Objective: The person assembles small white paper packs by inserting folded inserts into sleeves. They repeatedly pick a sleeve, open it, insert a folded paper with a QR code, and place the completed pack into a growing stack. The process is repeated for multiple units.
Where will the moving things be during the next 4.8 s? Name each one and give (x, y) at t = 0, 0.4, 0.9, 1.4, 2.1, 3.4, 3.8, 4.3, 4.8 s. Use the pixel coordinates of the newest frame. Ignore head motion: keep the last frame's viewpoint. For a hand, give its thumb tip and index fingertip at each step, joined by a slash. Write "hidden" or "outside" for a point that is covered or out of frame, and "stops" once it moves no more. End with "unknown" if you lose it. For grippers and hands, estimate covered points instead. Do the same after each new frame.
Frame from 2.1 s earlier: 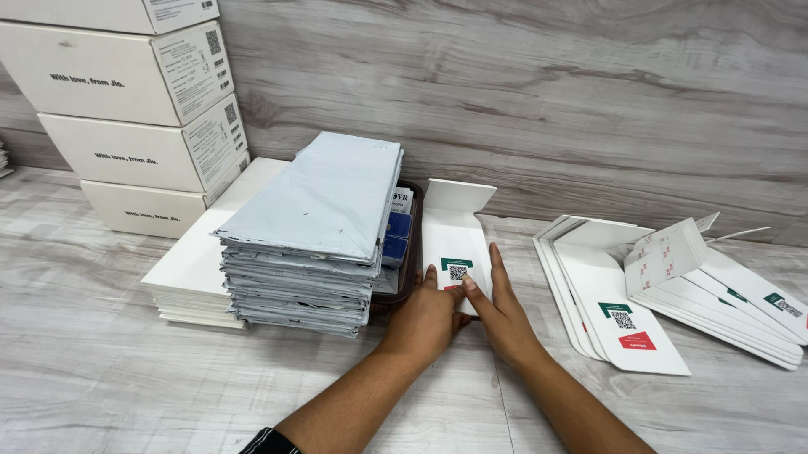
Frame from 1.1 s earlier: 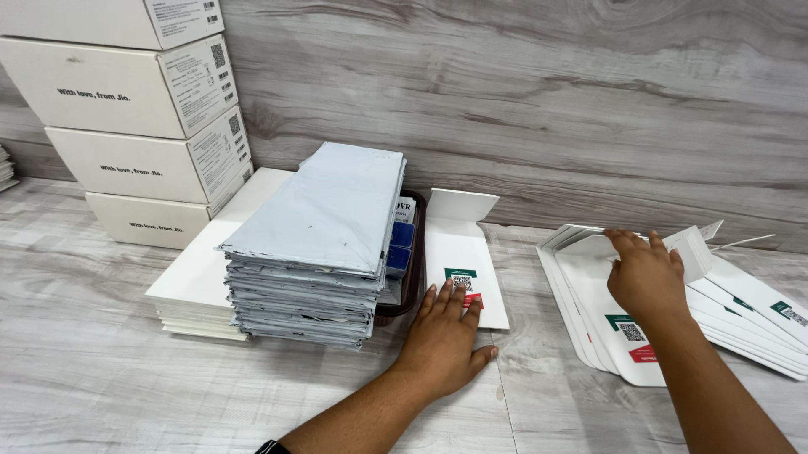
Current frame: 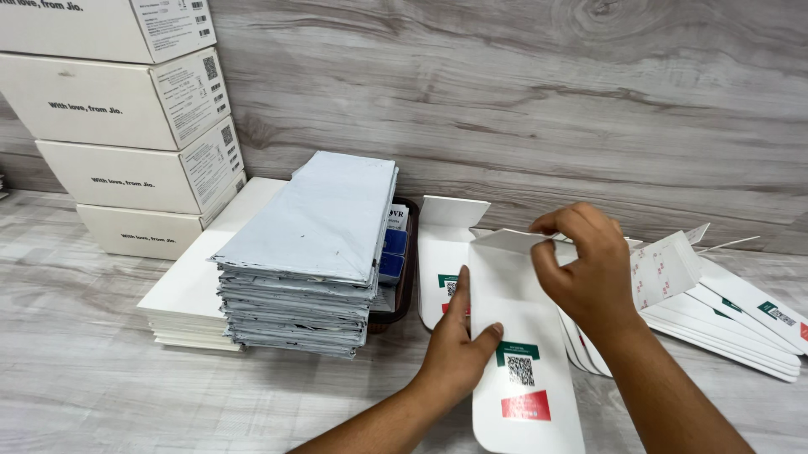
white folded QR card: (518, 340) (497, 331) (496, 329) (503, 338) (492, 323) (488, 326) (491, 327) (480, 318) (465, 298)
white folded QR card: (591, 340) (591, 340) (603, 319) (555, 324) (558, 318) (547, 341) hidden hidden hidden
left hand: (499, 325)/(459, 271) (478, 319)/(438, 269) (479, 313)/(437, 269) (486, 314)/(463, 266) (477, 300)/(447, 247) (468, 303)/(432, 255) (482, 305)/(444, 251) (501, 432)/(521, 343) (486, 396)/(480, 321)
right hand: (554, 240)/(546, 234) (598, 279)/(603, 233) (617, 266)/(603, 264) (600, 249)/(594, 236) (589, 234)/(625, 190) (518, 272)/(523, 246) (515, 277)/(523, 250) (502, 285)/(506, 269) (503, 290)/(496, 280)

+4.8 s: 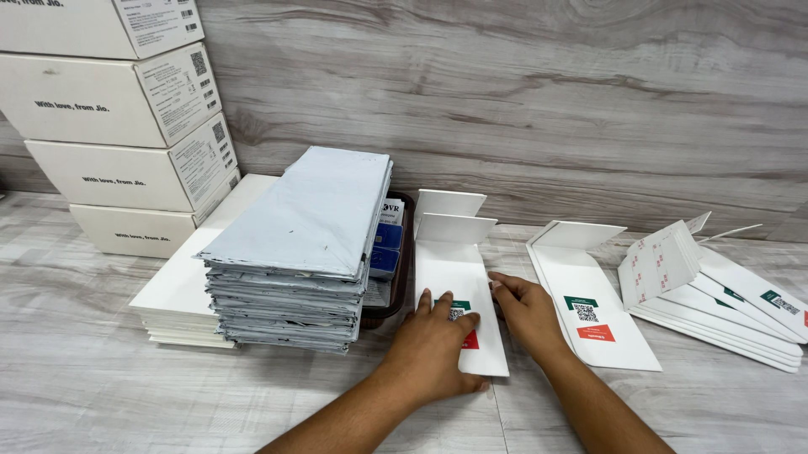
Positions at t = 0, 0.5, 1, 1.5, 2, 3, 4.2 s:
white folded QR card: (457, 295) (449, 274) (451, 265) (451, 264) (449, 261) (437, 208) (437, 208)
white folded QR card: (583, 295) (583, 295) (583, 295) (583, 295) (583, 295) (580, 292) (489, 323)
left hand: (479, 395)/(473, 318) (461, 356)/(466, 324) (458, 338)/(466, 312) (454, 332)/(458, 305) (477, 338)/(436, 267) (497, 373)/(489, 319) (474, 320)/(432, 268)
right hand: (496, 286)/(489, 275) (499, 287)/(510, 268) (498, 288)/(519, 266) (476, 287)/(507, 254) (474, 269)/(495, 245) (594, 255)/(591, 227) (577, 230)/(559, 203)

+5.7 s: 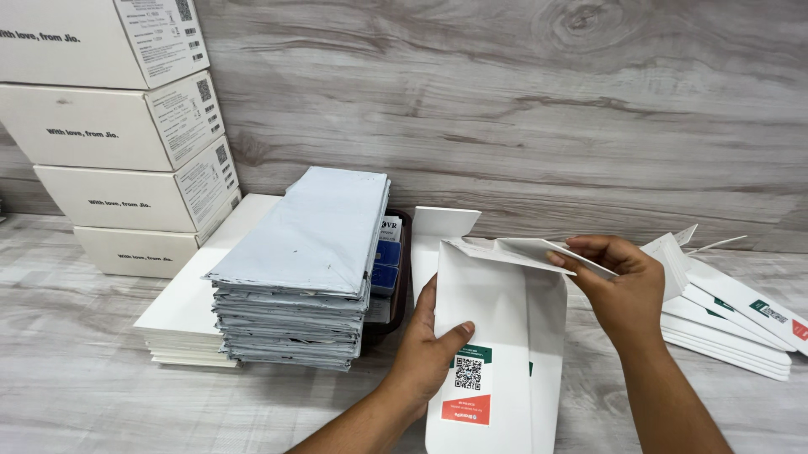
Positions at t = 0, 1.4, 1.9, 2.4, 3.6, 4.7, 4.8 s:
white folded QR card: (481, 347) (461, 333) (455, 330) (465, 354) (466, 339) (452, 294) (450, 291)
white folded QR card: (545, 340) (533, 327) (506, 310) (510, 336) (460, 241) hidden hidden
left hand: (471, 329)/(446, 276) (431, 304)/(400, 260) (421, 298)/(387, 256) (440, 316)/(410, 272) (483, 399)/(468, 320) (481, 373)/(440, 301) (479, 366)/(437, 296)
right hand: (561, 260)/(571, 246) (520, 294)/(547, 267) (490, 289)/(514, 265) (523, 290)/(521, 280) (502, 348)/(515, 312) (495, 278)/(501, 271) (487, 279)/(497, 270)

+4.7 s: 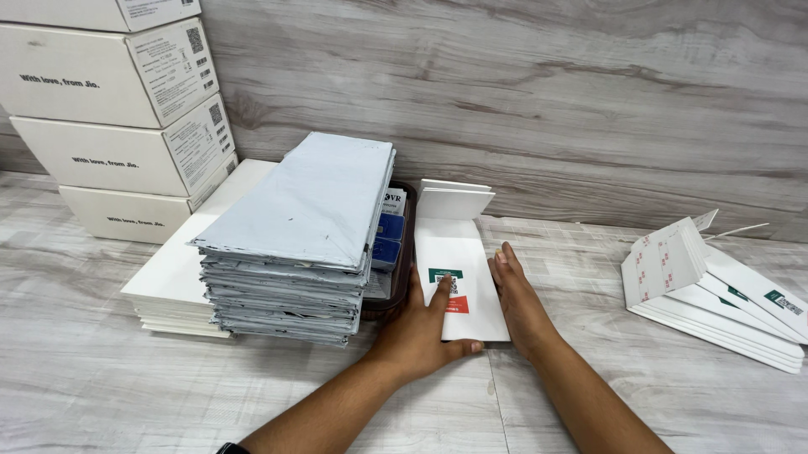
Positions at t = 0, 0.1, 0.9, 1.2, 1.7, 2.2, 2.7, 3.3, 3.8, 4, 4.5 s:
white folded QR card: (454, 270) (453, 267) (452, 253) (453, 196) stops
white folded QR card: hidden hidden (699, 283) (699, 283) (692, 279) (628, 284) (530, 267) (484, 295) (484, 299) (495, 319) (488, 295)
left hand: (481, 352)/(441, 276) (480, 344)/(438, 272) (473, 336)/(459, 279) (481, 346)/(474, 297) (476, 347)/(471, 301) (491, 347)/(475, 295) (498, 317)/(448, 245) (459, 294)/(457, 279) (457, 291)/(456, 281) (455, 282)/(441, 263) (495, 316)/(434, 248)
right hand: (500, 255)/(505, 248) (492, 255)/(501, 247) (483, 259)/(498, 244) (528, 252)/(537, 239) (668, 276)/(671, 306) (633, 234)/(617, 259) (577, 215)/(550, 246) (553, 282)/(562, 268) (565, 290)/(574, 273) (533, 275)/(538, 272) (506, 269)/(500, 270)

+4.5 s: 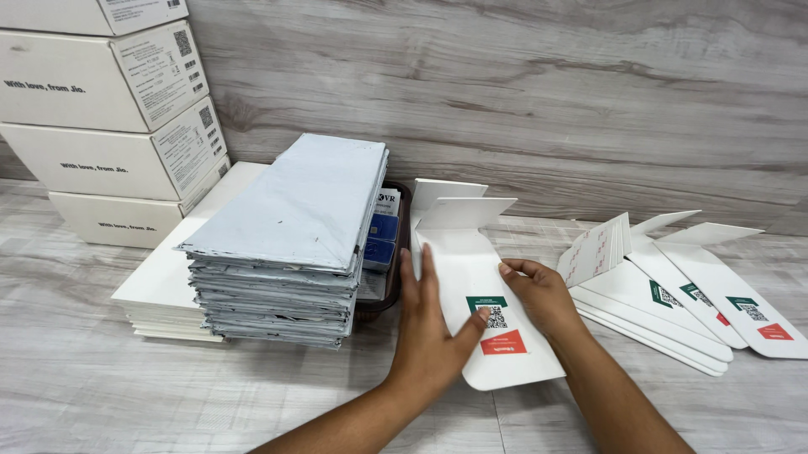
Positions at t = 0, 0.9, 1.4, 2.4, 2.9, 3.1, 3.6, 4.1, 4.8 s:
white folded QR card: (480, 295) (452, 276) (448, 263) (440, 248) stops
white folded QR card: (638, 290) (638, 290) (638, 290) (632, 287) (630, 310) (580, 318) (512, 344) (482, 336) (485, 335)
left hand: (489, 316)/(427, 248) (485, 367)/(471, 309) (473, 345)/(467, 307) (475, 337)/(469, 299) (481, 328)/(464, 292) (488, 317)/(458, 261) (474, 308)/(428, 256) (449, 295)/(464, 277) (452, 300)/(451, 272)
right hand: (501, 268)/(495, 269) (495, 279)/(497, 261) (478, 289)/(493, 261) (578, 281)/(579, 276) (586, 253)/(580, 241) (558, 245)/(543, 237) (491, 261)/(501, 230) (573, 281)/(578, 260) (618, 252)/(613, 237)

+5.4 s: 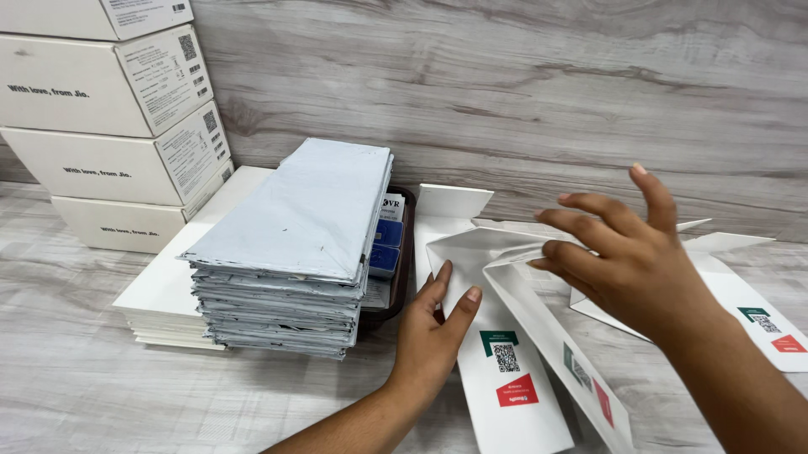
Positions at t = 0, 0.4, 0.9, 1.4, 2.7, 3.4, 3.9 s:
white folded QR card: (497, 334) (472, 384) (462, 407) hidden hidden hidden hidden
white folded QR card: (563, 347) (497, 354) (497, 347) (500, 345) (489, 325) (465, 304) (462, 288)
left hand: (476, 291)/(449, 266) (474, 300)/(476, 293) (456, 281)/(468, 282) (454, 281)/(416, 239) (494, 439)/(501, 331) (469, 404)/(472, 316) (484, 387)/(461, 297)
right hand: (542, 265)/(560, 261) (472, 261)/(496, 252) (552, 265)/(547, 246) (516, 278)/(511, 259) (509, 282)/(507, 269) (501, 289)/(494, 275) (501, 287)/(509, 269)

